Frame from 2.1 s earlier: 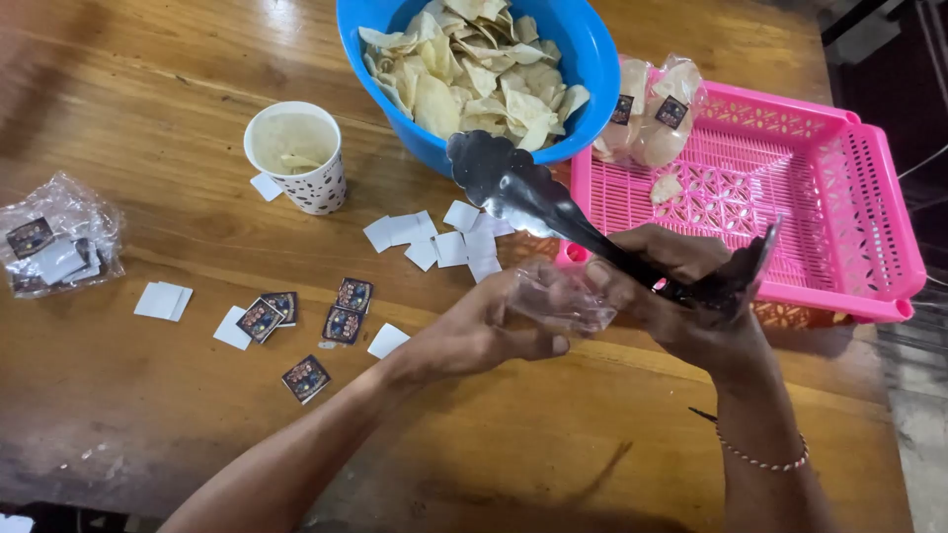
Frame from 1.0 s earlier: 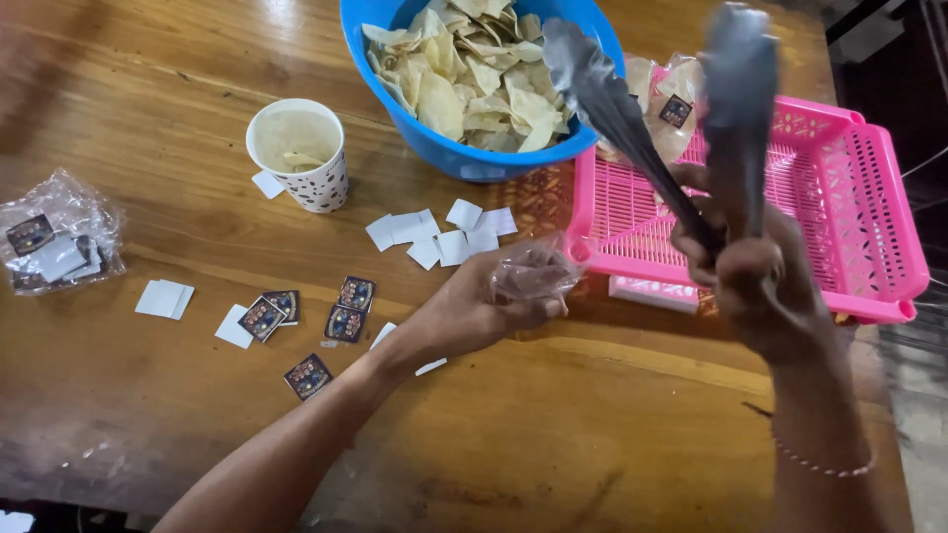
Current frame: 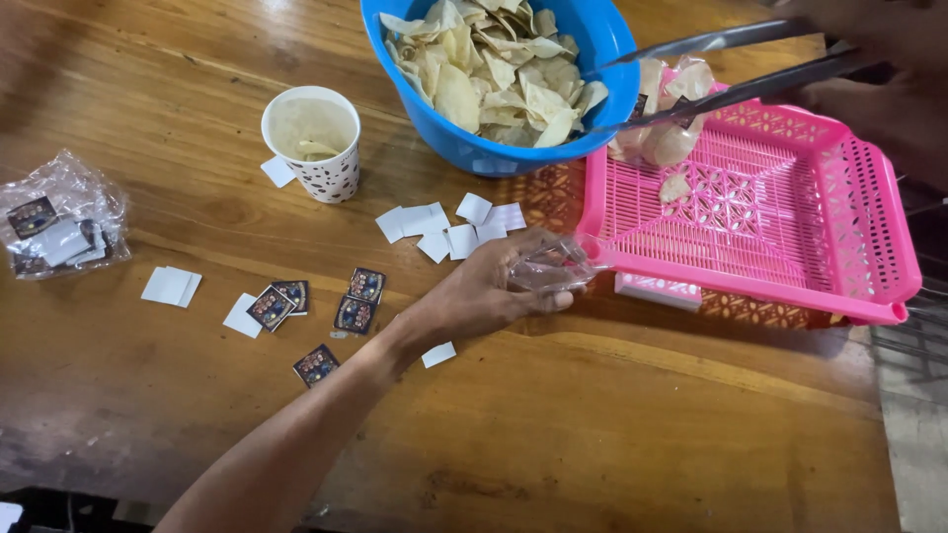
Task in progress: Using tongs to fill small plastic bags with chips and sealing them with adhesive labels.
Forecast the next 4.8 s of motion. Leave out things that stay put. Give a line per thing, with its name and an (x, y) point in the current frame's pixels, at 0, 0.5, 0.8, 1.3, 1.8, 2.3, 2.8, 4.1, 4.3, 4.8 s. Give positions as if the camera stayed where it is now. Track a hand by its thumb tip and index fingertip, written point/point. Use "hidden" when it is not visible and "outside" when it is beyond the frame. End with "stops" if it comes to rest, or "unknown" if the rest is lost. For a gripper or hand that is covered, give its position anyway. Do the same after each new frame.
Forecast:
metal tongs: (733, 70) (716, 87) (763, 107) (738, 212) (700, 234) (736, 164) (667, 89) (752, 129) (786, 193) (785, 227)
small pale chip: (557, 127) (561, 117) (585, 115) (569, 249) hidden hidden hidden hidden hidden hidden
bunch of pale chips: hidden hidden hidden hidden hidden (548, 109) (548, 109) (578, 105) (612, 198) (592, 254)
left hand: (573, 300)/(577, 267) (571, 297)/(582, 240) (570, 296)/(583, 235) (570, 295)/(583, 252) (565, 304)/(580, 270) (572, 306)/(579, 275) (568, 307)/(575, 279) (565, 302)/(581, 246) (564, 299)/(580, 252) (566, 299)/(575, 257)
right hand: (764, 95)/(765, 27) (740, 101)/(739, 83) (782, 138)/(783, 110) (780, 229)/(761, 197) (761, 242)/(730, 199) (768, 222)/(752, 132) (685, 106)/(716, 83) (789, 163)/(786, 132) (849, 182)/(840, 156) (862, 249)/(829, 200)

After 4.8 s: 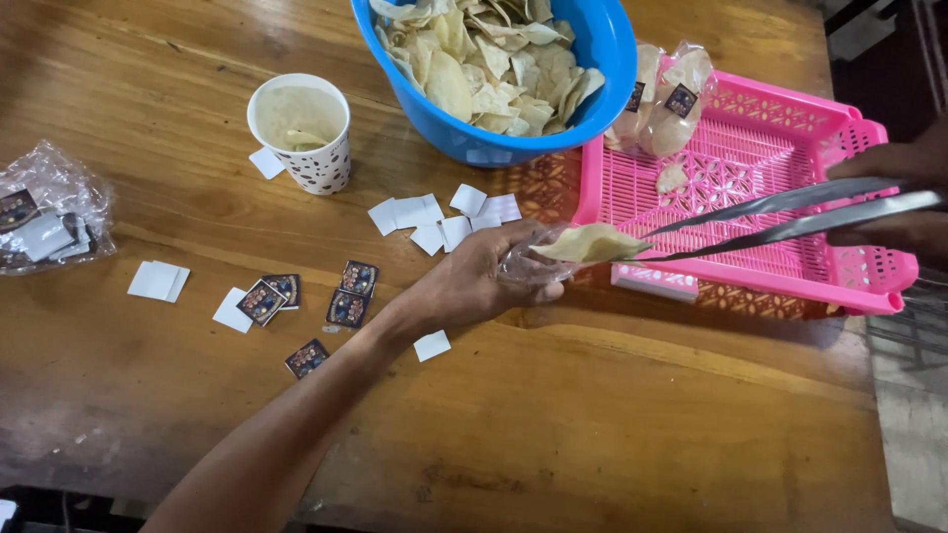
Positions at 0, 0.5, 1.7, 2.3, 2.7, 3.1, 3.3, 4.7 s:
metal tongs: (785, 216) (756, 212) (712, 227) (708, 210) (723, 222) (712, 234) (709, 233) (669, 230)
bunch of pale chips: (591, 244) (578, 250) (567, 266) (560, 249) (556, 251) (560, 271) (558, 266) (540, 242)
left hand: (567, 288)/(576, 246) (567, 292)/(571, 267) (561, 284)/(580, 261) (568, 275)/(576, 232) (573, 283)/(583, 227) (578, 300)/(597, 226) (576, 295)/(591, 247) (508, 241)/(531, 215)
right hand: (862, 237)/(830, 188) (818, 229)/(792, 178) (768, 251)/(736, 167) (754, 241)/(736, 150) (782, 250)/(762, 174) (755, 257)/(729, 189) (757, 255)/(737, 185) (717, 246)/(722, 202)

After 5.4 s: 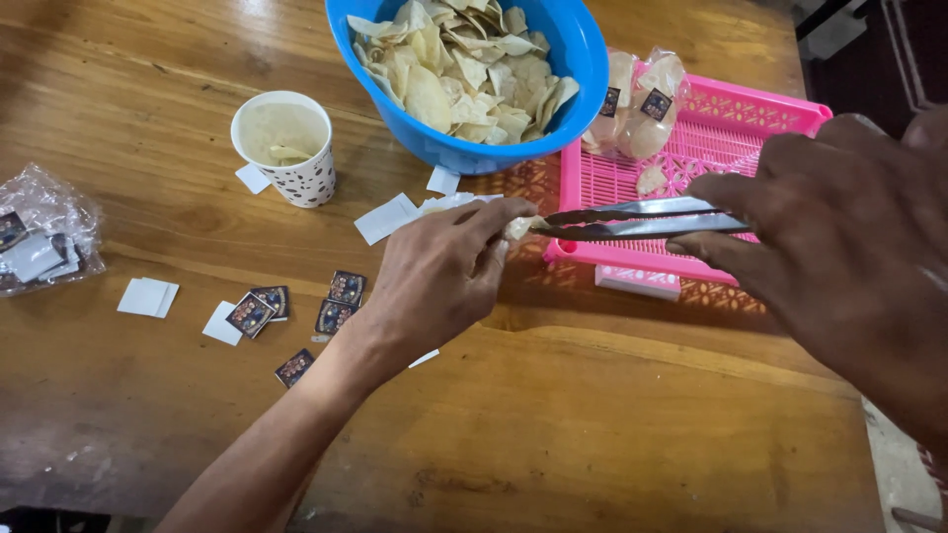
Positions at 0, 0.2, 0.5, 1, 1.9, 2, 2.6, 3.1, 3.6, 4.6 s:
metal tongs: (644, 219) (643, 220) (667, 215) (704, 122) (540, 158) (573, 140) (667, 111) (652, 116) (548, 152) (609, 171)
small clear plastic bag: (517, 232) (517, 236) (512, 230) (514, 223) (529, 252) (543, 253) (541, 232) (555, 227) (547, 243) (554, 235)
bunch of pale chips: (518, 228) (522, 231) (516, 227) (515, 226) (526, 259) (538, 264) (539, 239) stops
left hand: (503, 238)/(533, 205) (507, 241)/(532, 206) (496, 224)/(511, 198) (484, 208)/(496, 180) (512, 248)/(522, 198) (511, 249)/(523, 200) (538, 307)/(529, 216) (532, 280)/(522, 245) (538, 276)/(513, 254) (525, 285)/(519, 238)
right hand: (714, 241)/(708, 167) (708, 245)/(710, 167) (707, 250)/(707, 170) (736, 235)/(687, 210) (569, 247)/(568, 255) (580, 236)/(578, 249) (584, 206)/(586, 218) (604, 217)/(621, 201) (587, 243)/(604, 260) (605, 244)/(618, 271)

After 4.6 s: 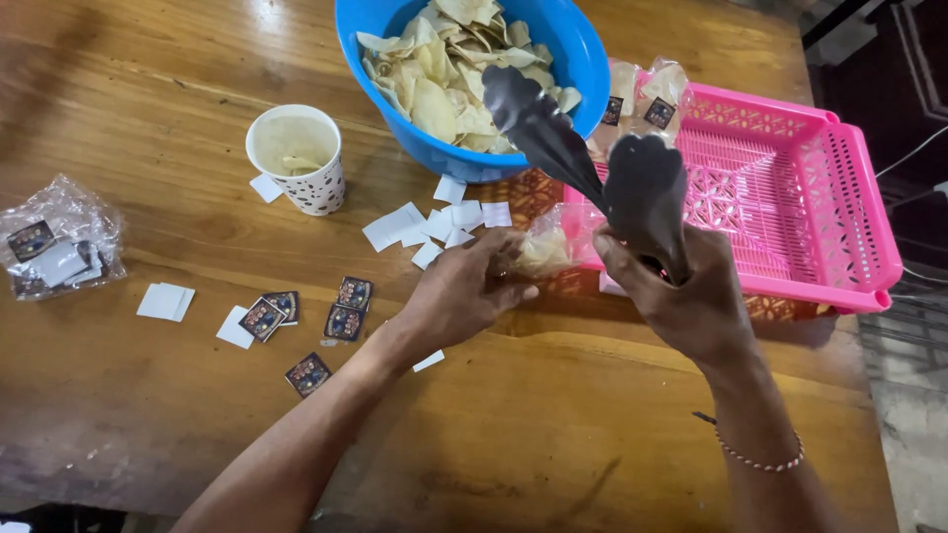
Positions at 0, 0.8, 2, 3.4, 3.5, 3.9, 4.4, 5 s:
metal tongs: (610, 178) (676, 104) (620, 73) (708, 223) (706, 211) (731, 226) (701, 224) (678, 197)
small clear plastic bag: (557, 241) (557, 240) (543, 230) (552, 235) (547, 231) (551, 245) (550, 260) (547, 232)
pale rounded chip: hidden hidden (518, 51) (539, 238) (538, 235) (545, 250) (542, 263) (541, 234)
left hand: (529, 290)/(523, 244) (540, 284)/(505, 269) (531, 272)/(501, 259) (524, 274)/(518, 222) (527, 276)/(517, 229) (525, 277)/(519, 232) (533, 286)/(534, 242) (539, 278)/(521, 254)
right hand: (607, 250)/(620, 276) (722, 223)/(665, 182) (648, 102)/(671, 73) (775, 256)/(751, 197) (773, 254)/(748, 196) (823, 246)/(782, 208) (758, 250)/(733, 217) (727, 224)/(703, 178)

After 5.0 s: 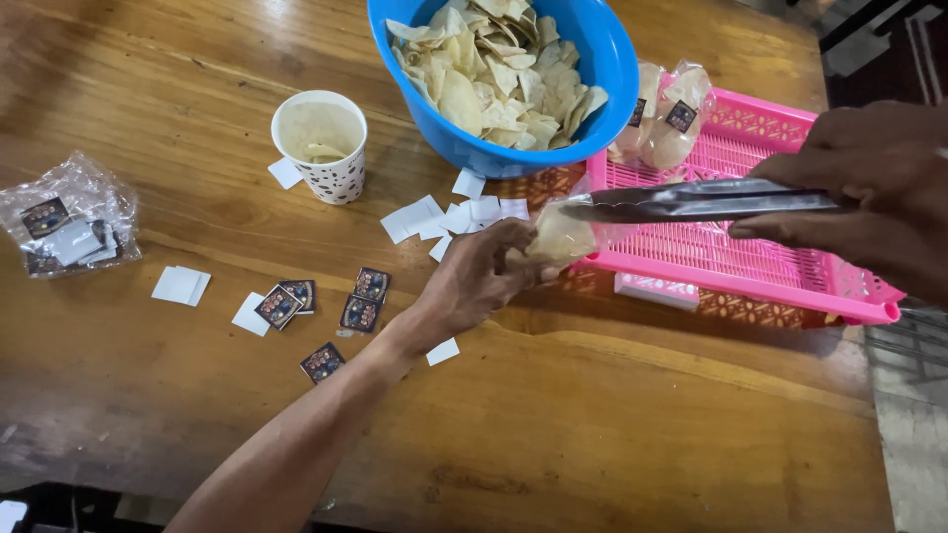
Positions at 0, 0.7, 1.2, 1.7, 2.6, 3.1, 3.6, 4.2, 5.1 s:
metal tongs: (704, 201) (681, 218) (709, 202) (757, 99) (599, 72) (663, 79) (651, 77) (631, 89) (721, 118)
small clear plastic bag: (566, 231) (560, 221) (555, 220) (566, 223) (552, 222) (546, 210) stops
pale rounded chip: (560, 232) (547, 233) (543, 234) (550, 237) (536, 235) (532, 222) stops
pale oval chip: hidden hidden hidden hidden hidden (537, 41) (543, 57) (543, 57) (576, 65)
left hand: (557, 277)/(538, 252) (561, 279)/(554, 240) (554, 270)/(553, 233) (558, 274)/(558, 236) (551, 272)/(545, 230) (549, 263)/(545, 220) (545, 265)/(539, 222) (545, 262)/(536, 223) (541, 256)/(537, 224)
right hand: (753, 231)/(730, 184) (725, 251)/(711, 197) (748, 246)/(737, 190) (738, 158)/(755, 95) (629, 97)/(661, 72) (690, 117)/(726, 86) (666, 117)/(702, 76) (663, 131)/(695, 75) (746, 154)/(776, 121)

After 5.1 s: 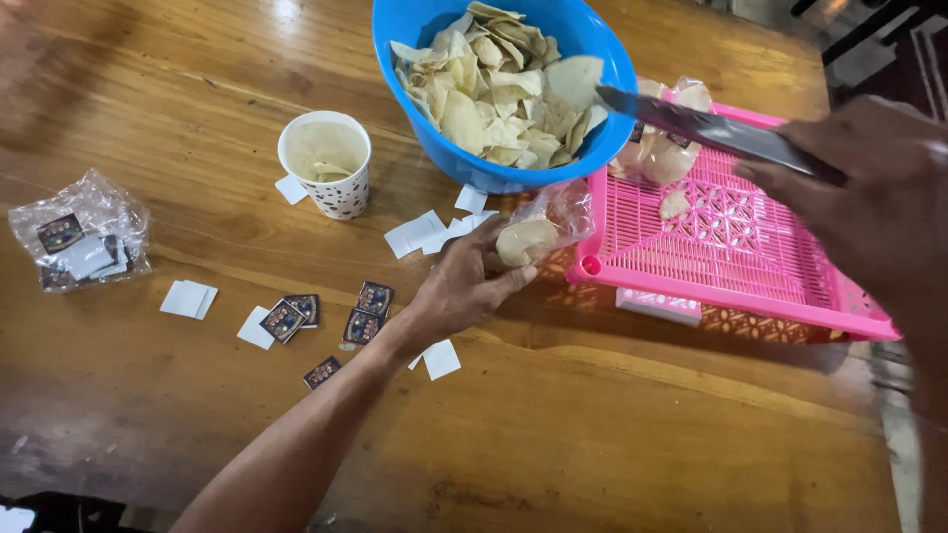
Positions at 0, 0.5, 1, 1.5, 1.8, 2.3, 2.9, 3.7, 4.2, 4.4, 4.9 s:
metal tongs: (718, 133) (764, 229) (699, 240) (691, 242) (743, 202) (609, 106) (664, 103) (749, 237) (708, 252) (709, 247) (688, 257)
small clear plastic bag: (544, 227) (546, 227) (549, 239) (556, 243) (558, 235) (556, 235) (556, 233) (553, 234) (550, 237) (551, 237) (555, 250)
pale oval chip: (573, 81) (590, 204) (550, 242) (548, 249) (548, 247) (546, 247) (544, 247) hidden hidden hidden hidden
large pale chip: hidden hidden hidden hidden hidden hidden (547, 59) (591, 203) (558, 228) (561, 227) (563, 244)
left hand: (539, 270)/(535, 237) (542, 269)/(541, 228) (537, 286)/(537, 226) (541, 284)/(548, 233) (540, 281)/(545, 240) (539, 282)/(542, 243) (542, 279)/(542, 238) (548, 285)/(547, 252) (545, 281)/(549, 235) (543, 283)/(545, 244) (543, 291)/(553, 243)
right hand: (744, 170)/(773, 136) (824, 271)/(819, 231) (754, 271)/(765, 222) (744, 283)/(736, 209) (777, 272)/(778, 169) (644, 147)/(665, 93) (689, 148)/(722, 109) (778, 270)/(783, 232) (746, 288)/(751, 235) (754, 288)/(749, 232) (740, 300)/(735, 252)

